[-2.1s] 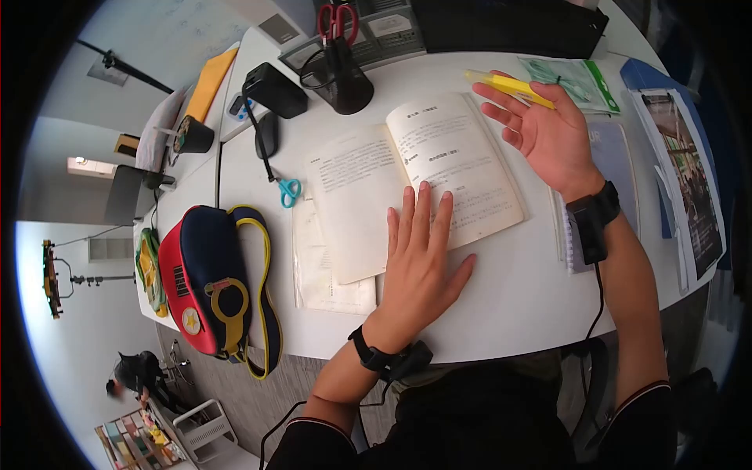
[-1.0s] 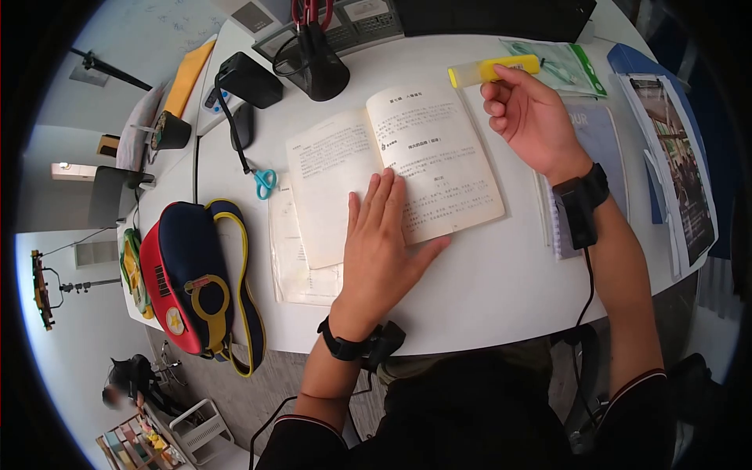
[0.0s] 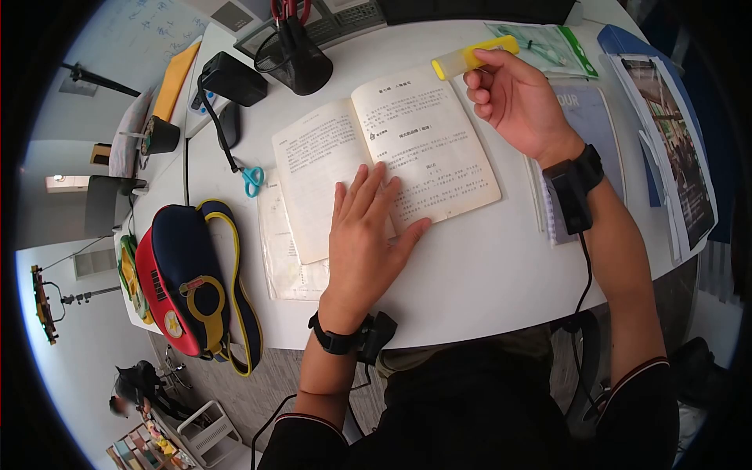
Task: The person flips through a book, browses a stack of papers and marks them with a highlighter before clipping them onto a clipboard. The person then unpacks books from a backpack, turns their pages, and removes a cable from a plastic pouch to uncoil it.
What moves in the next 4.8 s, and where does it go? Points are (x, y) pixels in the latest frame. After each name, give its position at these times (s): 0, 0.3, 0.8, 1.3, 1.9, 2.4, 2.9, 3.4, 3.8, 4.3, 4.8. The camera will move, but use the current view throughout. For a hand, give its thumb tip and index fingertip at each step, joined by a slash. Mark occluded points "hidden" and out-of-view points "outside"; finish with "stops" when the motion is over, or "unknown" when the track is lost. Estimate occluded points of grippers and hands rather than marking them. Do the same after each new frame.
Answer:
open paperback book: (381, 162) (380, 163) (382, 164) (383, 164) (382, 165) (382, 165) (376, 159) (377, 158) (361, 159) (363, 166) (365, 164)
yellow highlighter: (475, 58) (474, 58) (474, 58) (474, 59) (474, 59) (480, 56) (492, 50) (499, 63) (487, 69) (438, 71) (437, 66)
left hand: (423, 225)/(395, 182) (428, 227)/(402, 180) (430, 225)/(405, 182) (428, 224)/(406, 185) (422, 224)/(406, 179) (416, 224)/(404, 176) (408, 213)/(392, 166) (306, 253)/(197, 292) (385, 229)/(381, 191) (440, 230)/(419, 183) (430, 225)/(417, 189)
right hand: (483, 54)/(474, 63) (482, 54)/(474, 64) (483, 54)/(472, 63) (483, 54)/(471, 62) (484, 55)/(472, 63) (488, 51)/(480, 62) (501, 43)/(492, 57) (492, 46)/(492, 73) (475, 58)/(482, 86) (446, 95)/(442, 89) (453, 78)/(439, 76)

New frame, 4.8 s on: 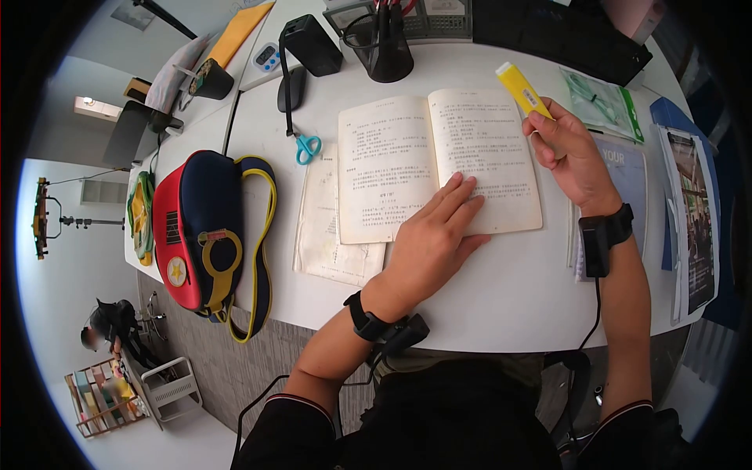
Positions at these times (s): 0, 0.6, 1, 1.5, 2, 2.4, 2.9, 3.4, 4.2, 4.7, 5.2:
yellow highlighter: (525, 98) (528, 110) (526, 111) (542, 108) (564, 121) (570, 124) (570, 126) (567, 128) (552, 127) stops
left hand: (480, 236)/(478, 201) (477, 238)/(476, 205) (475, 231)/(478, 215) (474, 225)/(484, 208) (480, 224)/(484, 213) (479, 226)/(483, 215) (483, 227)/(485, 218) (483, 228)/(485, 219) (484, 231)/(486, 222) (485, 232)/(486, 224) (494, 252)/(500, 240)
right hand: (538, 112)/(522, 106) (543, 107)/(522, 103) (542, 108)/(520, 104) (554, 96)/(534, 110) (552, 98)/(554, 120) (579, 83)/(570, 130) (589, 82)/(574, 135) (581, 83)/(570, 134) (537, 111)/(533, 118) (537, 112)/(534, 118) (536, 119)/(532, 116)

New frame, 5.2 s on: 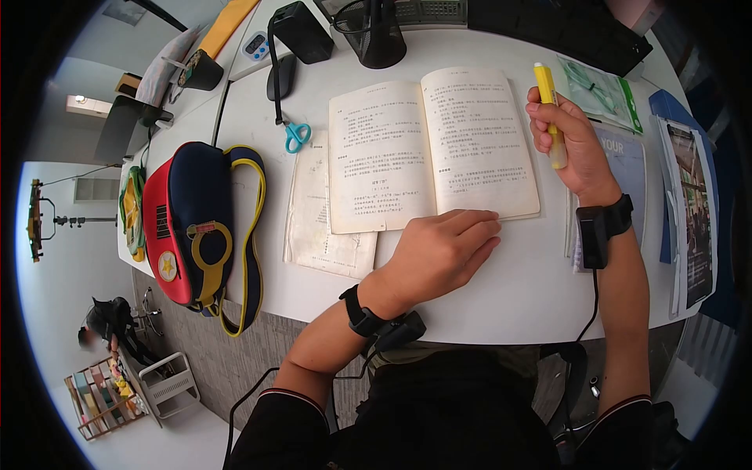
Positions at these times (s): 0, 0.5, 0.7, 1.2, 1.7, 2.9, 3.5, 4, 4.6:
yellow highlighter: (550, 114) (551, 112) (551, 112) (552, 114) (551, 113) (558, 110) (543, 109) (557, 82) (548, 84)
left hand: (490, 241)/(495, 229) (484, 231)/(492, 218) (479, 225)/(482, 200) (480, 226)/(481, 190) (560, 374)/(570, 369) (510, 218)/(482, 151) (505, 218)/(479, 156) (500, 220)/(480, 163) unknown
right hand: (533, 105)/(529, 102) (533, 105)/(531, 102) (533, 104)/(531, 102) (531, 104)/(530, 101) (535, 103)/(530, 104) (547, 92)/(534, 96) (555, 93)/(523, 77) (555, 90)/(528, 75) (554, 92)/(547, 90)

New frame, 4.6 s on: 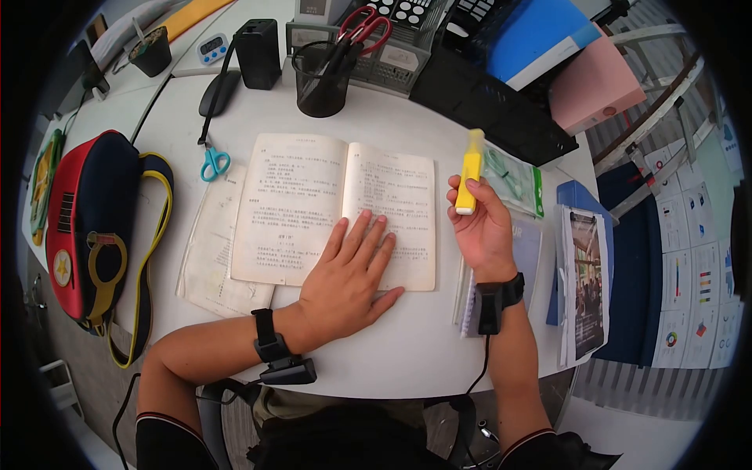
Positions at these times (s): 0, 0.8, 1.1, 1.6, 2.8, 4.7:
yellow highlighter: (470, 174) (397, 245) (412, 257) (423, 273) (414, 259) (421, 273)
right hand: (475, 182)/(468, 179) (401, 241)/(391, 228) (397, 287)/(389, 268) (403, 302)/(392, 284) (410, 290)/(392, 276) (401, 307)/(395, 280)

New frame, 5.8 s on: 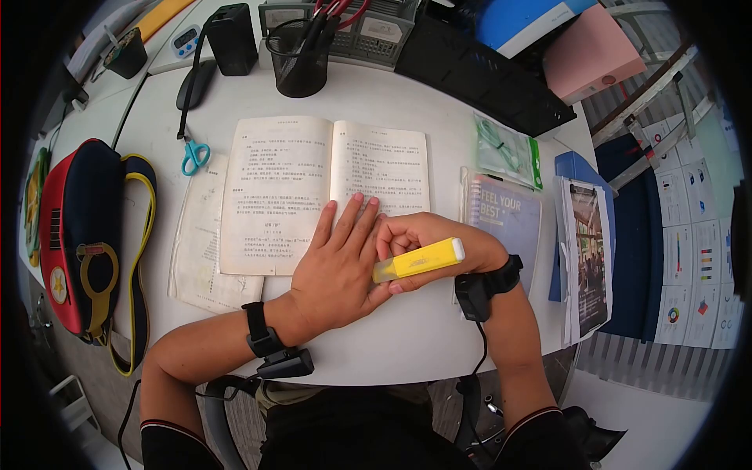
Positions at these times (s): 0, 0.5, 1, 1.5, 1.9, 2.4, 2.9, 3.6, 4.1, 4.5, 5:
yellow highlighter: (419, 260) (419, 259) (422, 264) (421, 274) (421, 269) (422, 274) (413, 279) (405, 280) (401, 276) (394, 276) (399, 271)
right hand: (395, 295)/(390, 262) (394, 293)/(392, 259) (393, 295)/(396, 259) (392, 290)/(401, 260) (393, 291)/(394, 261) (390, 291)/(398, 259) (392, 279)/(406, 261) (393, 275)/(393, 259) (392, 280)/(391, 258) (393, 283)/(387, 259) (394, 282)/(380, 260)

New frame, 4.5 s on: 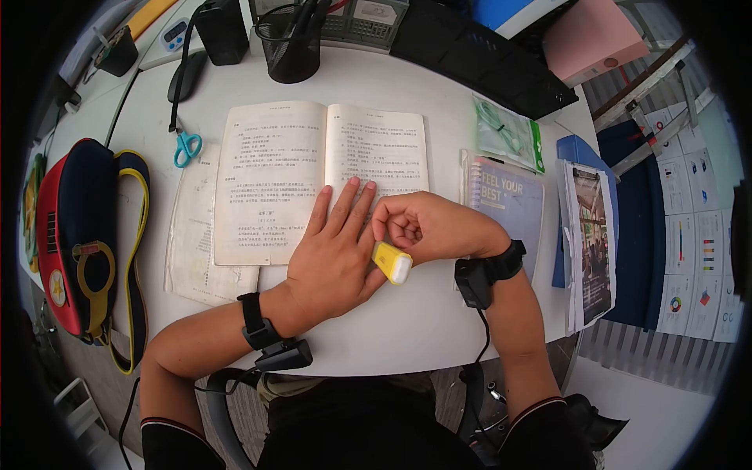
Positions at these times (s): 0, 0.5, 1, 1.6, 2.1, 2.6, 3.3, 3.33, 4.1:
yellow highlighter: (392, 262) (397, 257) (400, 260) (405, 218) (403, 218) (405, 220) (408, 216) (408, 213) (405, 205)
right hand: (392, 269)/(384, 244) (392, 269)/(378, 246) (393, 270)/(378, 250) (392, 257)/(377, 248) (395, 245)/(378, 245) (387, 261)/(379, 251) (387, 266)/(383, 250) (388, 266)/(384, 249) (382, 258)/(386, 244)

